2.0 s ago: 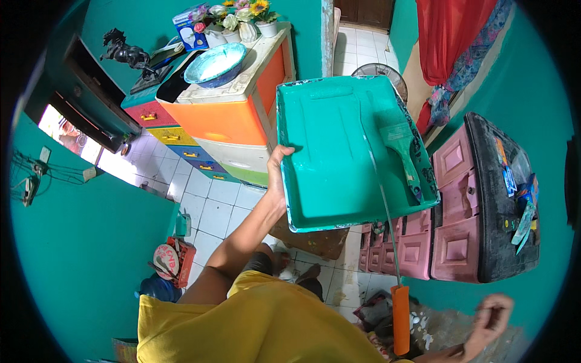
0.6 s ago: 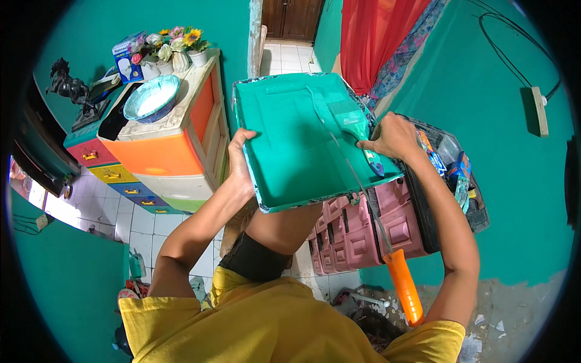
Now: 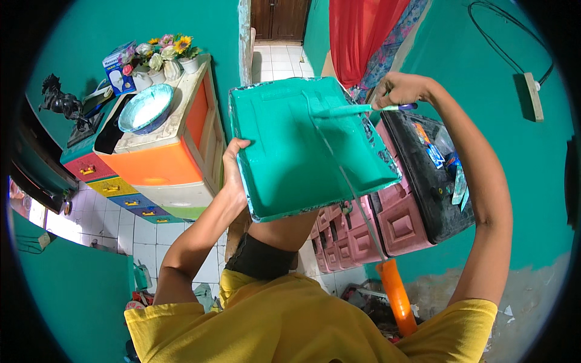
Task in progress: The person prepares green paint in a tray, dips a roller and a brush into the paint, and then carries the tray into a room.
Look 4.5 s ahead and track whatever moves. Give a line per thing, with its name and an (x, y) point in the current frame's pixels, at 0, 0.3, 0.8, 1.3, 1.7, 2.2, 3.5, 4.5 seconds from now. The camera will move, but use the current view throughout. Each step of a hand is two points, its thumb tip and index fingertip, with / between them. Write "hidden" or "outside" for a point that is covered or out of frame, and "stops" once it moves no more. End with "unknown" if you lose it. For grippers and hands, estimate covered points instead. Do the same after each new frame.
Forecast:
green paint tray: (307, 148) (299, 156) (298, 157) (307, 161) (298, 144) (281, 114) (270, 124) (270, 116)
paint roller with orange handle: (357, 200) (344, 212) (343, 207) (348, 213) (345, 200) (330, 152) (332, 165) (335, 154)
paint brush coated in green: (359, 110) (343, 111) (336, 109) (332, 112) (323, 93) (300, 76) hidden hidden
paint-spattered wooden stool: (236, 234) (236, 234) (236, 234) (236, 234) (236, 234) (236, 234) (275, 224) (282, 217)
left hand: (248, 141)/(272, 137) (239, 149)/(265, 145) (242, 152)/(266, 148) (247, 154)/(270, 150) (242, 129)/(261, 125) (234, 93)/(244, 92) (225, 101)/(234, 101) (223, 107)/(231, 104)
right hand: (377, 107)/(387, 108) (371, 110)/(367, 100) (356, 88)/(349, 87) (347, 90)/(335, 82) (414, 169)/(415, 145) (406, 197)/(405, 172) (295, 234)/(303, 234) (304, 222)/(310, 217)

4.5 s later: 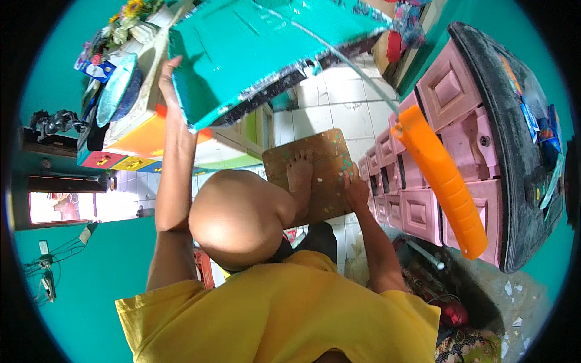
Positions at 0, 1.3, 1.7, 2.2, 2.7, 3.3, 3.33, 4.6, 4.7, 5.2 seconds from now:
green paint tray: (263, 45) (271, 76) (284, 67) (274, 71) (269, 57) (265, 52) (264, 51) (284, 91) (279, 89) (275, 72)
paint roller with orange handle: (379, 93) (397, 110) (400, 102) (390, 100) (351, 88) (347, 96) (348, 98) (400, 140) (389, 137) (368, 127)
paint brush coated in green: hidden hidden hidden hidden (272, 4) outside outside hidden hidden hidden
paint-spattered wooden stool: (310, 178) (309, 164) (310, 161) (311, 158) (313, 158) (311, 158) (310, 157) (321, 148) (312, 154) (319, 144)
left hand: (181, 57)/(199, 46) (189, 74)/(206, 60) (206, 59)/(222, 49) (198, 68)/(214, 61) (205, 66)/(224, 54) (191, 73)/(212, 55) (191, 73)/(213, 55) (201, 85)/(218, 71) (197, 85)/(212, 72) (187, 70)/(206, 57)
right hand: (345, 175)/(354, 168) (341, 160)/(355, 161) (337, 159)/(352, 166) (343, 152)/(353, 162) (350, 155)/(357, 164) (348, 151)/(353, 159) (348, 151)/(354, 161) (358, 153)/(364, 161) (351, 155)/(356, 163) (369, 144)/(364, 155)

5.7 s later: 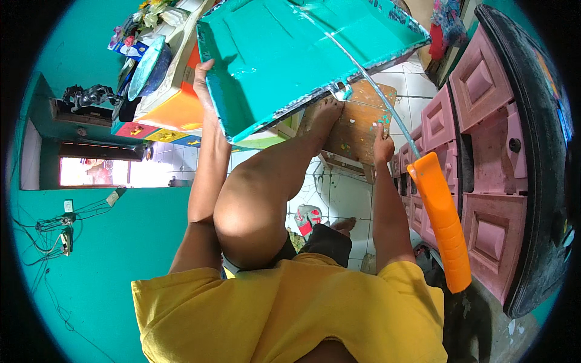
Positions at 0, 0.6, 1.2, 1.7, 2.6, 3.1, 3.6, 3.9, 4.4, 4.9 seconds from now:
green paint tray: (295, 59) (297, 82) (280, 100) (293, 71) (289, 77) (297, 66) (304, 53) (303, 47) (292, 31) (283, 45)
paint roller with orange handle: (395, 118) (400, 139) (336, 155) (272, 131) (231, 140) (266, 130) (344, 103) (351, 97) (356, 78) (347, 78)
paint brush coated in green: hidden hidden (281, 15) (260, 6) (241, 11) outside outside outside outside outside
paint-spattered wooden stool: (350, 124) (354, 133) (324, 132) (279, 134) (279, 134) (279, 134) (279, 134) (279, 134) (355, 151) (362, 150)
left hand: (211, 56)/(228, 47) (204, 70)/(221, 62) (216, 117)/(242, 100) (222, 60)/(256, 52) (219, 51)/(256, 49) (224, 49)/(255, 42) (246, 59)/(271, 54) (244, 62)/(272, 53) (230, 48)/(252, 38) (222, 61)/(242, 47)
right hand: (378, 123)/(379, 136) (383, 126)/(389, 138) (454, 134)/(413, 115) (422, 139)/(415, 131) (399, 178)/(403, 158) (430, 142)/(425, 132) (434, 80)/(412, 84) (451, 86)/(418, 84) (385, 134)/(390, 145) (388, 135)/(396, 142)

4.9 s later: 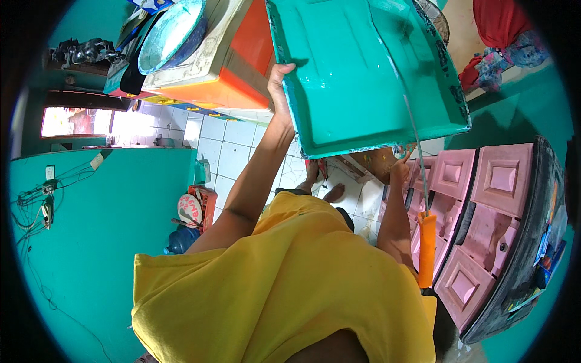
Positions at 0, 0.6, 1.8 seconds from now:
left hand: (289, 63)/(311, 49) (284, 72)/(305, 56) (298, 72)/(321, 61)
right hand: (399, 156)/(403, 162) (392, 156)/(394, 159) (398, 151)/(401, 149)

